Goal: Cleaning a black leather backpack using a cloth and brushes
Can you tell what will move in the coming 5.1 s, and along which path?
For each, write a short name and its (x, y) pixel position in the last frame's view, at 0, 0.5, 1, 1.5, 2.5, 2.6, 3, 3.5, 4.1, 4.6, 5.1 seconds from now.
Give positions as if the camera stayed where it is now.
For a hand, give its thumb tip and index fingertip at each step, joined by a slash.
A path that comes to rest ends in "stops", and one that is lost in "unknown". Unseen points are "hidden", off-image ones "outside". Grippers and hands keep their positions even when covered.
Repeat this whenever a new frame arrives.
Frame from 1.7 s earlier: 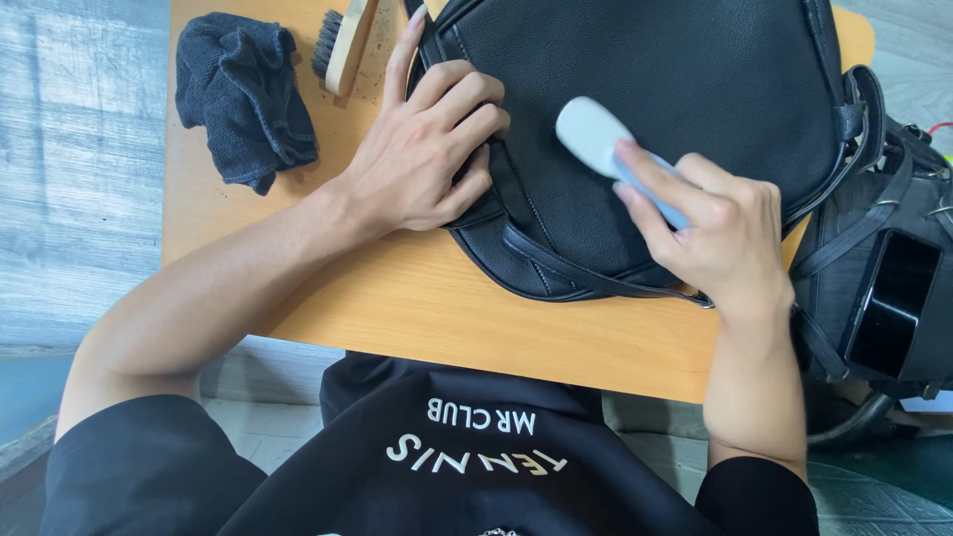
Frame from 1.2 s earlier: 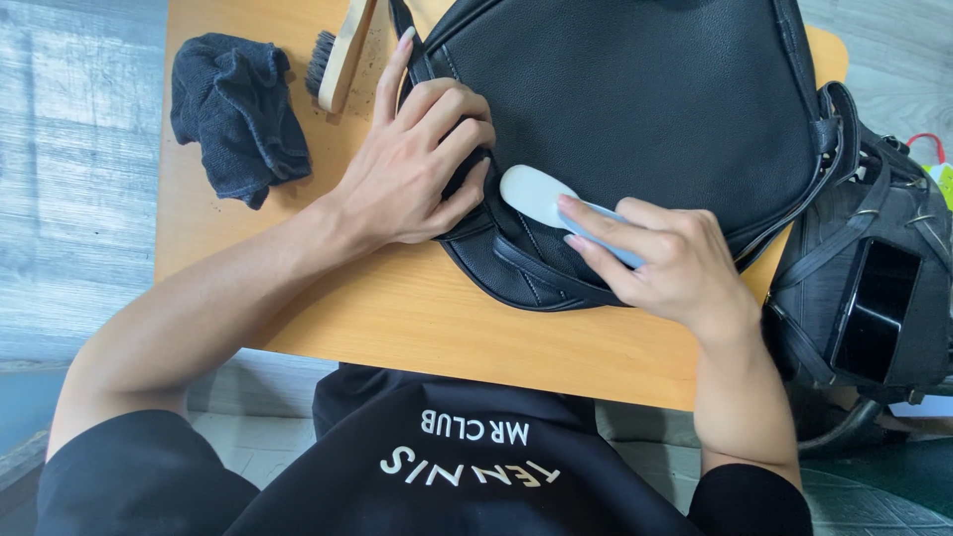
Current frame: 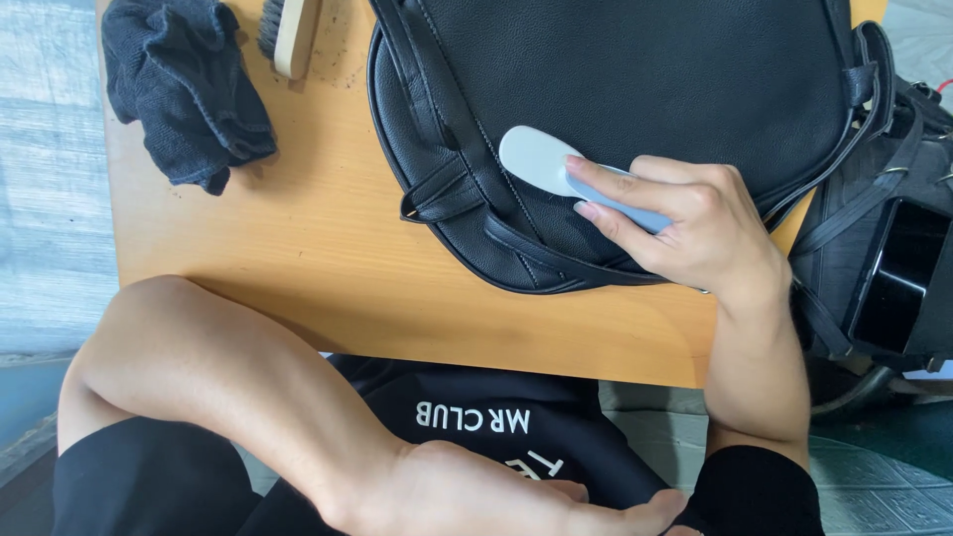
white and blue plastic brush: (575, 174) (580, 164) (582, 189) (640, 112) (620, 122) (651, 101) (715, 69) (621, 123) (649, 87) (717, 3) (662, 40)
left hand: (566, 505)/(580, 485) (587, 473)/(578, 462) (490, 86)/(499, 73) (495, 110)/(510, 85) (493, 115)/(506, 86) (494, 113)/(506, 87) (494, 113)/(506, 89) (494, 112)/(506, 88) (479, 91)/(497, 21) (465, 96)/outside (464, 97)/outside
right hand: (590, 203)/(572, 164) (595, 196)/(582, 157) (597, 206)/(588, 162) (633, 152)/(635, 101) (626, 151)/(632, 99) (644, 140)/(654, 86) (680, 119)/(701, 60) (620, 171)/(630, 113) (648, 129)/(661, 66) (677, 66)/outside (635, 100)/(653, 23)

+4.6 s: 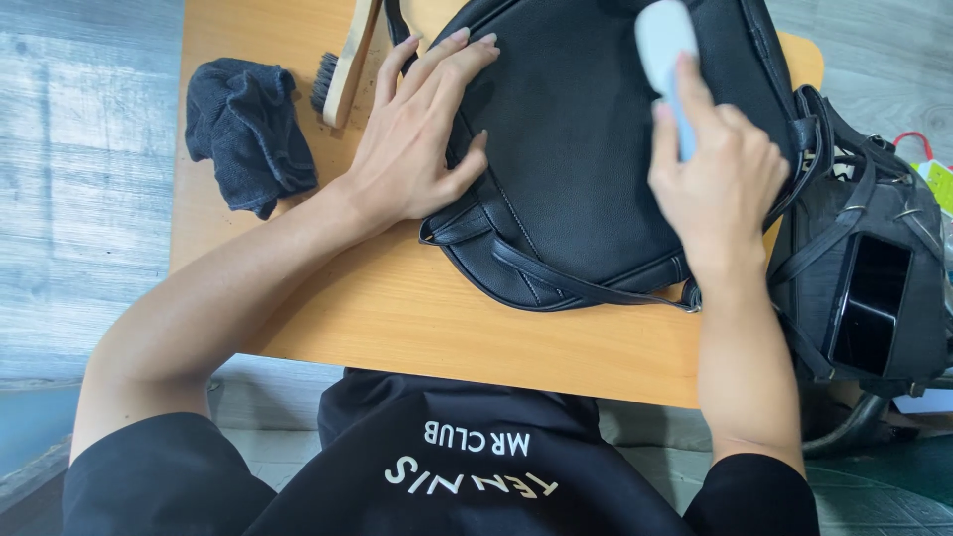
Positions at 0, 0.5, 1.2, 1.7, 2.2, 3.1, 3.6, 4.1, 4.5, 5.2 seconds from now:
white and blue plastic brush: (676, 74) (636, 101) (581, 134) (606, 124) (558, 170) (605, 129) (543, 180) (585, 139) (537, 179) (541, 187)
left hand: (481, 141)/(494, 52) (480, 141)/(494, 62) (500, 151)/(497, 68) (501, 155)/(496, 68) (500, 159)/(499, 69) (511, 172)/(498, 71) (507, 175)/(497, 71) stops
right hand: (649, 120)/(667, 64) (617, 146)/(628, 88) (582, 179)/(578, 124) (606, 164)/(605, 111) (575, 200)/(567, 147) (590, 176)/(597, 119) (555, 211)/(550, 153) (572, 187)/(580, 125) (541, 225)/(534, 163) (561, 215)/(557, 156)

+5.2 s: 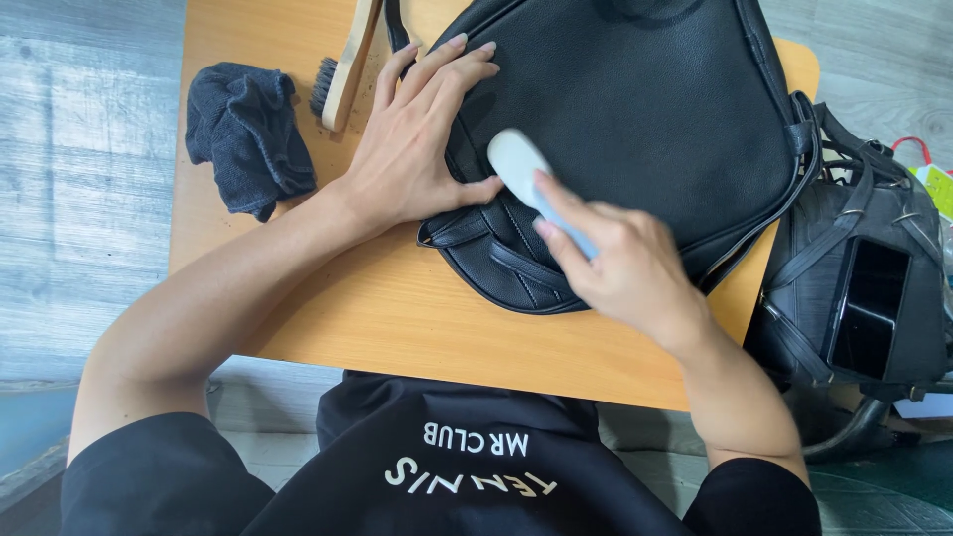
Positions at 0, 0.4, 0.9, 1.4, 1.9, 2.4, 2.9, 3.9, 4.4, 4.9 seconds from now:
white and blue plastic brush: (539, 191) (542, 192) (604, 147) (557, 190) (584, 166) (582, 170) (558, 201) (570, 182) (556, 187) (584, 157)
right hand: (559, 218)/(554, 160) (554, 223)/(549, 165) (590, 194)/(595, 135) (574, 218)/(565, 164) (583, 213)/(578, 157) (591, 204)/(585, 152) (574, 229)/(564, 180) (580, 210)/(575, 158) (570, 218)/(561, 163) (582, 197)/(580, 144)

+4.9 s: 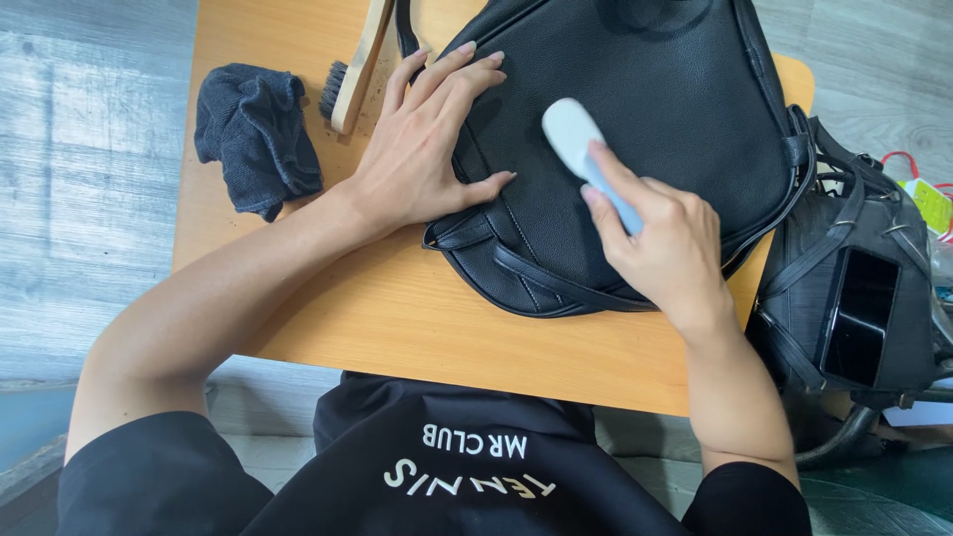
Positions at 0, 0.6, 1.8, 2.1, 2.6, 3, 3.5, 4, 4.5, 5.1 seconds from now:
white and blue plastic brush: (590, 164) (580, 170) (502, 131) (583, 275) (507, 124) (678, 6) (694, 17) (714, 65) (752, 75) (724, 118)
left hand: (513, 180)/(503, 81) (512, 185)/(503, 82) (484, 151)/(497, 51) (496, 151)/(499, 55) (515, 170)/(502, 50) (517, 162)/(497, 52) (516, 161)/(499, 55) (517, 157)/(489, 45) stops
right hand: (587, 203)/(586, 151) (586, 204)/(588, 148) (507, 167)/(492, 109) (596, 303)/(570, 257) (512, 155)/(500, 94) (664, 28)/outside (677, 43)/outside (681, 116)/(700, 58) (716, 116)/(756, 53) (719, 180)/(753, 152)

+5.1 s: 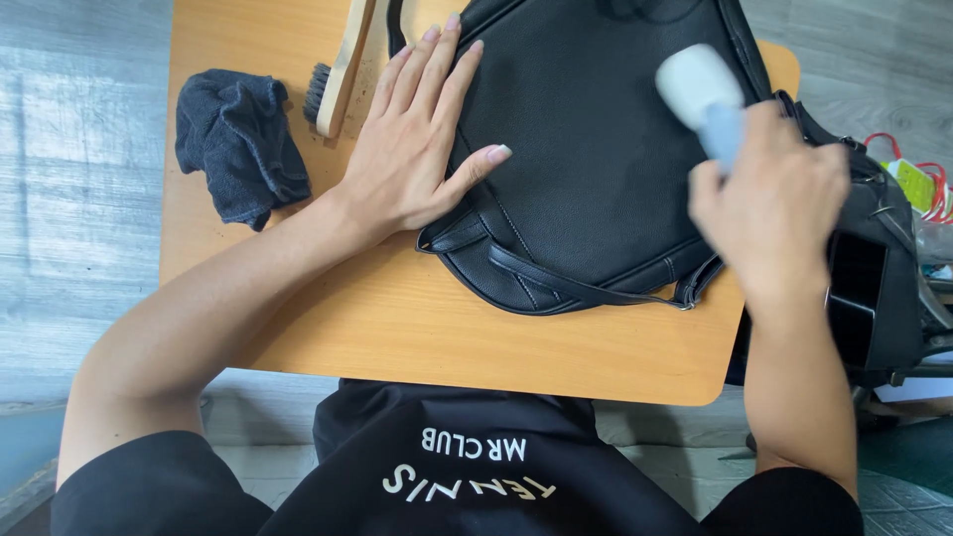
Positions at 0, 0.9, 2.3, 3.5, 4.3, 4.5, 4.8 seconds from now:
white and blue plastic brush: (712, 110) (652, 135) (712, 195) (613, 263) (695, 71) (526, 160) (595, 64)
right hand: (709, 173)/(741, 144) (681, 168)/(701, 161) (713, 220)/(722, 177) (630, 299)/(628, 247) (661, 112)/(683, 63) (549, 167)/(542, 115) (592, 108)/(598, 48)

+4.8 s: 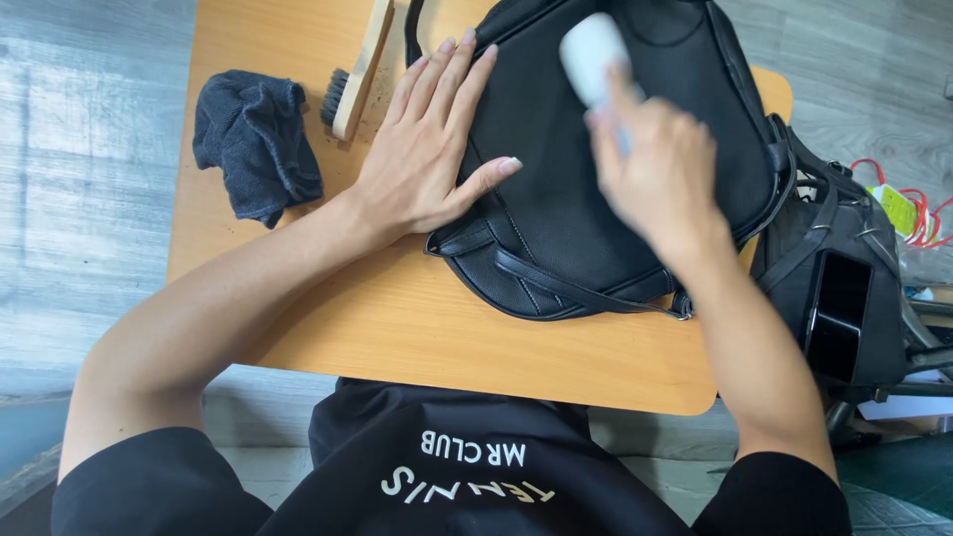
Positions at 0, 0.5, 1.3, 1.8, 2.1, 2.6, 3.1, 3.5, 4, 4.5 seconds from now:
white and blue plastic brush: (603, 83) (525, 227) (432, 332) stops
dark blue cloth: (256, 144) (256, 144) (256, 144) (272, 133) (243, 91) (583, 64) (520, 189) (532, 208) (551, 270) (481, 120)
left hand: (517, 165)/(491, 54) (486, 255)/(455, 203) (403, 338)/(445, 293) (283, 201)/(263, 100) (238, 139)/(223, 52) (482, 130)/(522, 31) (450, 140)/(456, 50) (459, 123)/(457, 50) (444, 125)/(451, 49) (445, 136)/(458, 53)
right hand: (600, 124)/(607, 69) (642, 227)/(691, 138) (656, 202)/(696, 135) (668, 194)/(706, 132) (609, 226)/(630, 159) (556, 83)/(583, 13) (532, 213)/(514, 174) (549, 220)/(521, 183) (576, 274)/(545, 266) (505, 107)/(470, 109)

